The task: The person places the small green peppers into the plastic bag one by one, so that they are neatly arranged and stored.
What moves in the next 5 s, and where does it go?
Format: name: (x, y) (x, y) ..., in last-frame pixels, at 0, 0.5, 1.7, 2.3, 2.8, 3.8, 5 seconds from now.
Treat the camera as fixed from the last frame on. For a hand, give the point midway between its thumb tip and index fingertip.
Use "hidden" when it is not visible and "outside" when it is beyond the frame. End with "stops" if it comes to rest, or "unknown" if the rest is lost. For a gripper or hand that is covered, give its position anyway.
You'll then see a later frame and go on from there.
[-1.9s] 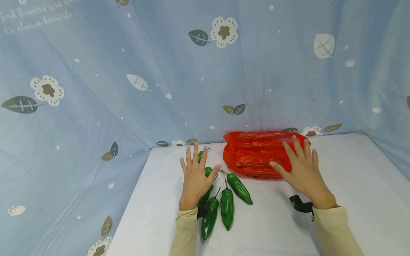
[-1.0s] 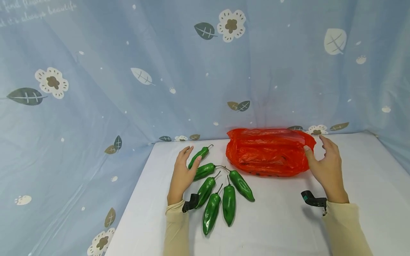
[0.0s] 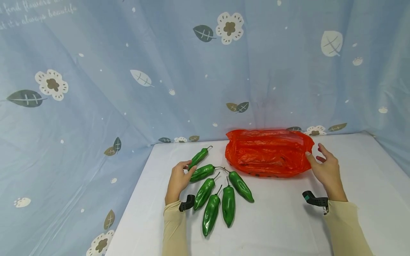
small green pepper: (202, 172) (202, 173) (200, 174) (200, 176) (200, 174) (212, 167) (231, 164)
left hand: (193, 165) (194, 169) (196, 178) (196, 181) (197, 179) (210, 172) (229, 167)
right hand: (317, 147) (312, 150) (310, 151) (309, 152) (309, 152) (307, 154) (303, 155)

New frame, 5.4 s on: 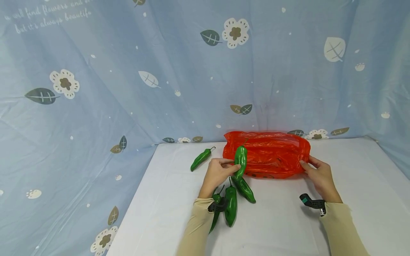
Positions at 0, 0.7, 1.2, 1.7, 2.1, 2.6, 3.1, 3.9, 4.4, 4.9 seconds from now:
small green pepper: (240, 161) (253, 158) (261, 155) (267, 154) (271, 154) (276, 153) (279, 155) (282, 157) stops
left hand: (237, 165) (251, 161) (259, 158) (264, 158) (270, 157) (275, 156) (278, 157) (281, 160) (284, 161) (285, 163)

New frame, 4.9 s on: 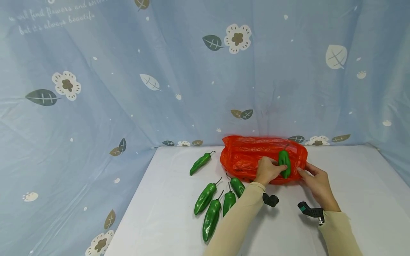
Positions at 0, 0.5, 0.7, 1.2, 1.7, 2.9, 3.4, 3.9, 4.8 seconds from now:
left hand: (285, 168) (286, 169) (286, 170) (287, 172) (287, 173) (275, 157) (267, 154) (248, 153) (210, 162)

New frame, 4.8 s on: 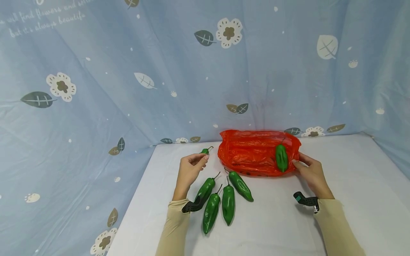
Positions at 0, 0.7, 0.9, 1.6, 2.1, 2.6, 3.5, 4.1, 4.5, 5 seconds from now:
left hand: (206, 157) (194, 172) (194, 176) (197, 187) (199, 190) (199, 192) (199, 193) (197, 191) (197, 190) (201, 186)

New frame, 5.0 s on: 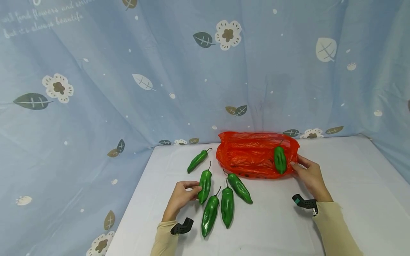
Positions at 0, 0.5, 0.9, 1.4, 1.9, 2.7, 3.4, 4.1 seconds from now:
small green pepper: (204, 186) (210, 182) (212, 179) (220, 174) (228, 169) (236, 161) (243, 155) (250, 152)
left hand: (199, 188) (205, 183) (206, 179) (215, 174) (223, 169) (232, 161) (239, 156) (247, 153)

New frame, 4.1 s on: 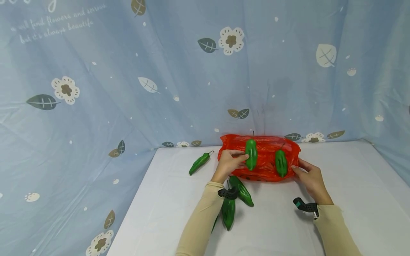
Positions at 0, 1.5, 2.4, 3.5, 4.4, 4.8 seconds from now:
small green pepper: (251, 154) (264, 158) (267, 161) (270, 163) stops
left hand: (248, 155) (261, 159) (265, 162) (267, 165) stops

